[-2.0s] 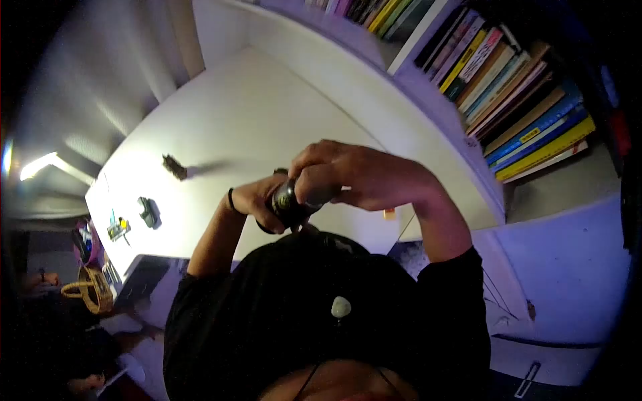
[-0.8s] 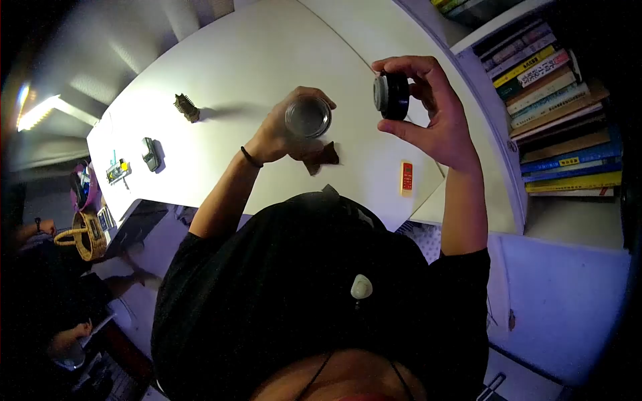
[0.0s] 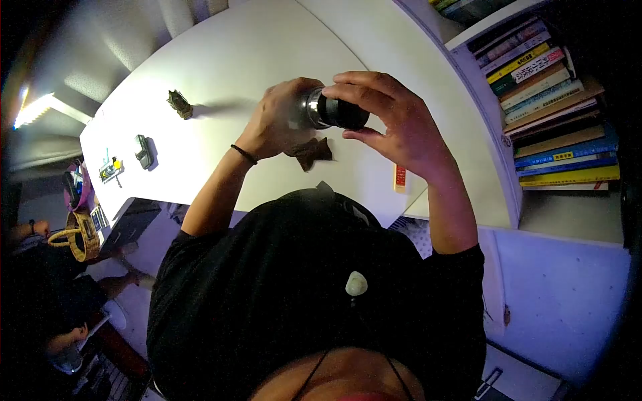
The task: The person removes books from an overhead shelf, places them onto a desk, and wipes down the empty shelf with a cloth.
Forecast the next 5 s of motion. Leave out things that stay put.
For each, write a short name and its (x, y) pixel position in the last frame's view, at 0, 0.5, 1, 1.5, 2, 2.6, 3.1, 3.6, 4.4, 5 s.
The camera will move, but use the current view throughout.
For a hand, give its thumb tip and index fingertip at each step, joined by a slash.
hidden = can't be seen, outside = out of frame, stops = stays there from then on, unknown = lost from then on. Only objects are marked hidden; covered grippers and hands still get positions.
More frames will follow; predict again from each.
black thermos bottle: (305, 110) (310, 123) (325, 110) (321, 123) (327, 138) (300, 128) (305, 136) (82, 175) (68, 292) (71, 325)
black thermos lid: (343, 109) (345, 124) (353, 103) (353, 120) (358, 134) (338, 130) (337, 128) (61, 146) (51, 295) (63, 334)
left hand: (316, 127)/(319, 88) (313, 150)/(330, 109) (322, 125)/(328, 91) (321, 137)/(329, 106) (330, 150)/(340, 120) (307, 137)/(307, 104) (309, 146)/(306, 106) (88, 197)/(92, 181) (75, 282)/(73, 290) (71, 311)/(76, 321)
right hand: (349, 133)/(332, 92) (351, 144)/(331, 112) (368, 107)/(382, 68) (348, 144)/(348, 99) (345, 138)/(351, 106) (327, 152)/(337, 106) (325, 148)/(341, 108) (460, 85)/(466, 80) (450, 84)/(462, 67) (451, 83)/(465, 70)

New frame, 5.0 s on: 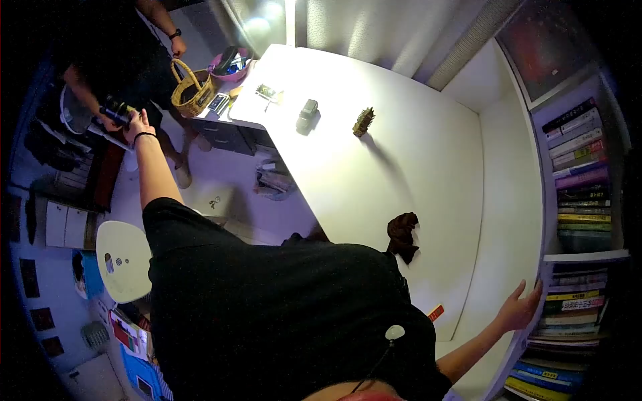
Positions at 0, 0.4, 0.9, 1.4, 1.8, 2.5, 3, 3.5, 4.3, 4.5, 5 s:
black thermos bottle: (121, 113) (114, 120) (107, 122) hidden hidden hidden hidden hidden hidden hidden hidden
black thermos lid: (108, 105) (102, 115) (94, 118) hidden hidden hidden hidden hidden hidden hidden hidden
small metal rings: (524, 345) (524, 345) (524, 345) (524, 345) (524, 345) (520, 349) hidden hidden (347, 175) (347, 175) hidden
left hand: (136, 110)/(127, 119) (129, 114)/(122, 126) (116, 115)/(119, 120) (199, 66)/(202, 64) (508, 176)/(513, 183) (520, 355)/(522, 349) (537, 343)/(538, 342) (374, 192)/(374, 191) (339, 160)/(341, 161) (333, 149)/(335, 148) (473, 208)/(471, 212)

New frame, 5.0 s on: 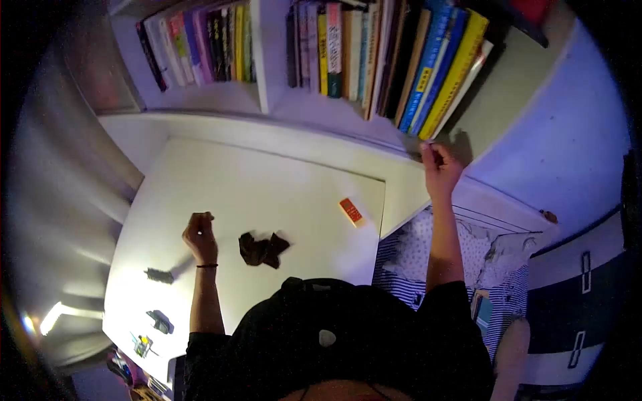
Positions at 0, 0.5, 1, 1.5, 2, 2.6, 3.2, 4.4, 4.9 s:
white and blue medicine box: hidden outside (362, 1) (326, 41) (315, 170) (328, 151) (281, 164) hidden hidden
left hand: (205, 215)/(209, 217) (303, 115)/(308, 107) outside (265, 49)/(271, 38) (270, 177)/(272, 181) (274, 169)/(259, 141) (274, 179)/(274, 174) (205, 136)/(213, 118) outside
right hand: (424, 146)/(427, 150) (425, 146)/(429, 151) (429, 145)/(430, 150) (425, 150)/(428, 148) (338, 181)/(326, 128) (349, 182)/(319, 154) (323, 173)/(309, 157) (394, 132)/(400, 144) (394, 131)/(402, 148)

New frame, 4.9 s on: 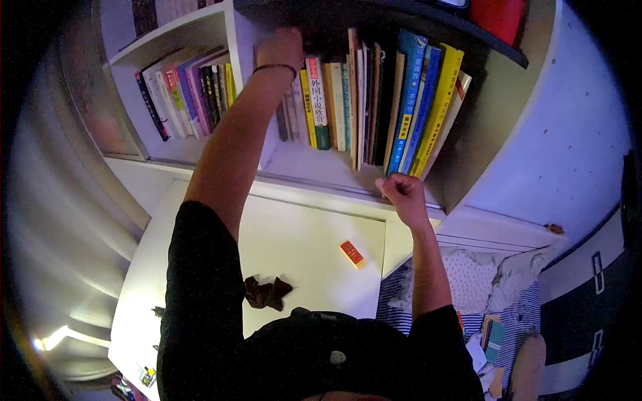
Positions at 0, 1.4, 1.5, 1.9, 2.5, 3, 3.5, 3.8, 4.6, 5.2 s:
red certificate booklet: hidden (294, 222) (300, 213) (299, 209) (301, 208) (300, 216) (292, 213) (294, 213) (293, 212) (301, 223)
left hand: (294, 47)/(291, 37) (282, 200)/(279, 186) (270, 204)/(260, 189) (275, 235)/(265, 235) (281, 233)/(277, 225) (283, 235)/(291, 226) (246, 228)/(272, 217) (246, 228)/(273, 216) (253, 235)/(253, 222) (267, 249)/(277, 241)
right hand: (378, 182)/(388, 196) (314, 231)/(305, 223) (319, 225)/(313, 218) (317, 222)/(312, 213) (317, 225)/(315, 214) (303, 250)/(307, 219) (328, 226)/(320, 212) (330, 227)/(321, 213) (325, 239)/(318, 222) (313, 245)/(310, 228)

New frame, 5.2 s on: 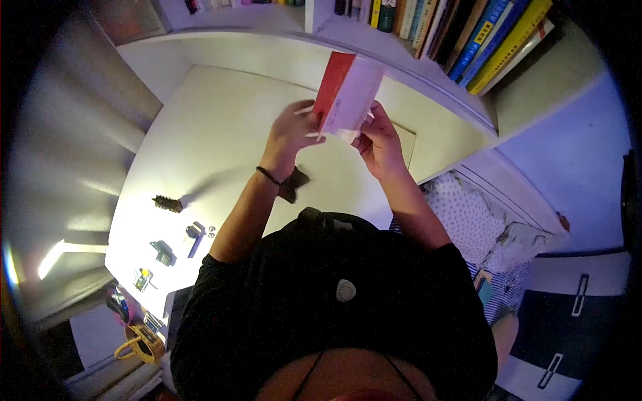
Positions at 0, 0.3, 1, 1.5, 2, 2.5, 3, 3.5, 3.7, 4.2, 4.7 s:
red certificate booklet: (346, 96) (269, 162) (151, 235) (153, 223) stops
left hand: (307, 111)/(317, 108) (258, 182)/(261, 179) (154, 249)/(157, 254) (214, 234)/(211, 228) (210, 219)/(209, 217) (264, 122)/(264, 129) (375, 28)/outside (391, 12)/outside (391, 14)/outside (383, 6)/outside outside
right hand: (361, 120)/(359, 101) (420, 94)/(416, 82) (452, 60)/(456, 60) (466, 71)/(468, 69) (450, 67)/(448, 71) (438, 68)/(439, 82) (433, 70)/(438, 86) (435, 69)/(439, 85) (434, 69)/(439, 84) (433, 67)/(439, 83) (432, 72)/(433, 80)

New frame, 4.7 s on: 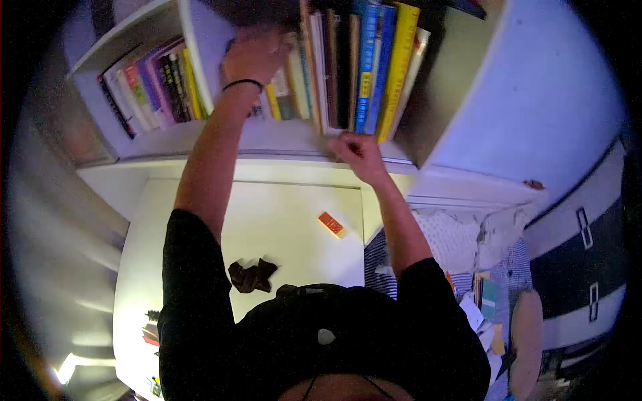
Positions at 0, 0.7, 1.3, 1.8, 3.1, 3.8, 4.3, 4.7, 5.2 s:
white and green book with red label: (282, 94) (282, 81) (270, 87) (253, 97) (167, 74) (211, 61) (213, 69) (210, 67) (183, 86)
left hand: (287, 44)/(268, 28) (288, 46)/(276, 32) (273, 64)/(254, 35) (254, 108)/(235, 100) (171, 102)/(153, 96) (212, 89)/(202, 81) (218, 97)/(209, 104) (216, 96)/(225, 83) (227, 127)/(232, 112)
right hand: (334, 146)/(338, 152) (327, 143)/(334, 150) (330, 146)/(336, 153) (330, 146)/(338, 152) (187, 125)/(191, 106) (188, 191)/(177, 179) (286, 126)/(286, 122) (289, 128)/(291, 126) (285, 132)/(288, 127)

